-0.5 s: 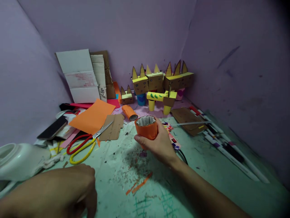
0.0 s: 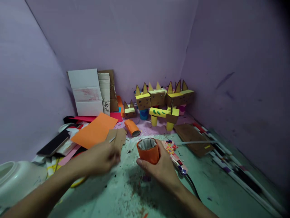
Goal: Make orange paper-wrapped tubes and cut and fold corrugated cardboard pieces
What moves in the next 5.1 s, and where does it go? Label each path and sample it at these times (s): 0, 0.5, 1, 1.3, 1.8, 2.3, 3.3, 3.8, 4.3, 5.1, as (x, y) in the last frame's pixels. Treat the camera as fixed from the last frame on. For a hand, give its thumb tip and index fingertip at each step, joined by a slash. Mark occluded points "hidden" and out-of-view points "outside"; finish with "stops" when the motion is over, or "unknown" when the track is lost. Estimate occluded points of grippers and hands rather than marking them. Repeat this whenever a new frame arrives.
orange paper-wrapped tube: (149, 151) (143, 155) (150, 172) (151, 173) (150, 172) (150, 174) (150, 174) (150, 172) (152, 173) (151, 178)
orange paper-wrapped tube: (132, 128) (133, 124) (132, 167) (132, 168) (133, 167) (133, 170) (133, 169) (133, 168) (135, 169) (136, 176)
left hand: (126, 138)/(124, 136) (136, 126)/(128, 117) (136, 181)/(134, 159) (137, 184)/(138, 168) (136, 184)/(137, 171) (135, 187)/(131, 152) (139, 186)/(138, 165) (139, 185)/(139, 166) (140, 184)/(141, 166) (135, 192)/(142, 169)
right hand: (139, 159)/(146, 146) (135, 164)/(140, 150) (142, 183)/(143, 162) (142, 190)/(142, 165) (148, 186)/(144, 164) (144, 191)/(150, 152) (142, 189)/(145, 155) (138, 188)/(142, 161) (140, 188)/(142, 162) (139, 194)/(144, 172)

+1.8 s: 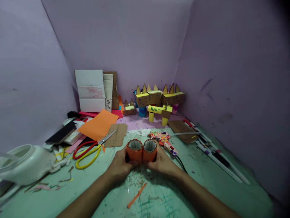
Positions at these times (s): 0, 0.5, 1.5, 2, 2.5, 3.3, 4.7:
left hand: (137, 163)/(138, 153) (138, 161)/(133, 139) (141, 161)/(140, 148) (141, 161)/(140, 149) (141, 161)/(142, 149) (137, 166)/(143, 149) (128, 158)/(126, 132)
right hand: (147, 163)/(145, 146) (145, 164)/(149, 137) (143, 162)/(145, 140) (140, 163)/(143, 145) (141, 163)/(143, 146) (141, 166)/(144, 151) (178, 158)/(177, 140)

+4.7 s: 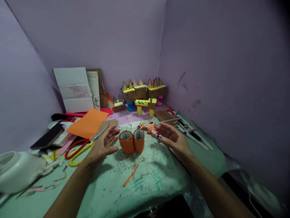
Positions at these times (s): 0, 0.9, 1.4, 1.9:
left hand: (120, 147)/(116, 126) (131, 151)/(130, 146) (131, 149)/(129, 141) (131, 150)/(129, 141)
right hand: (160, 139)/(160, 125) (139, 148)/(137, 139) (139, 147)/(138, 137) (137, 143)/(136, 136)

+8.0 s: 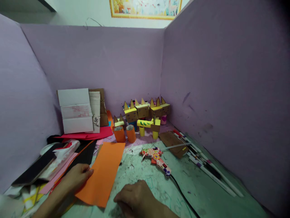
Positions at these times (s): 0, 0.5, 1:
right hand: (119, 208)/(114, 205) (116, 209)/(117, 207) (117, 204)/(120, 207)

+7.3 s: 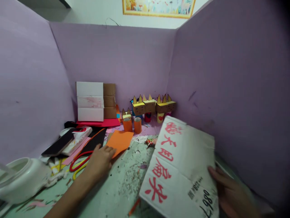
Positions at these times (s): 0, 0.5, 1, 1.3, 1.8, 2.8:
orange paper sheet: (119, 143) (94, 128) (108, 131) stops
white cardboard with red characters: (181, 170) (154, 178) (148, 187) (131, 184) (118, 179) (123, 178)
colorful patterned glue gun: (152, 142) (152, 142) (152, 142) (152, 142) (162, 146) (165, 131)
left hand: (108, 160)/(118, 150) (98, 146)/(101, 136) (126, 152)/(122, 143) (119, 152)/(115, 142) (104, 156)/(102, 148) (112, 156)/(107, 153)
right hand: (204, 169)/(203, 164) (174, 165)/(173, 162) (165, 166)/(163, 164) (160, 165)/(156, 162) (166, 158)/(163, 156) (164, 134)/(167, 132)

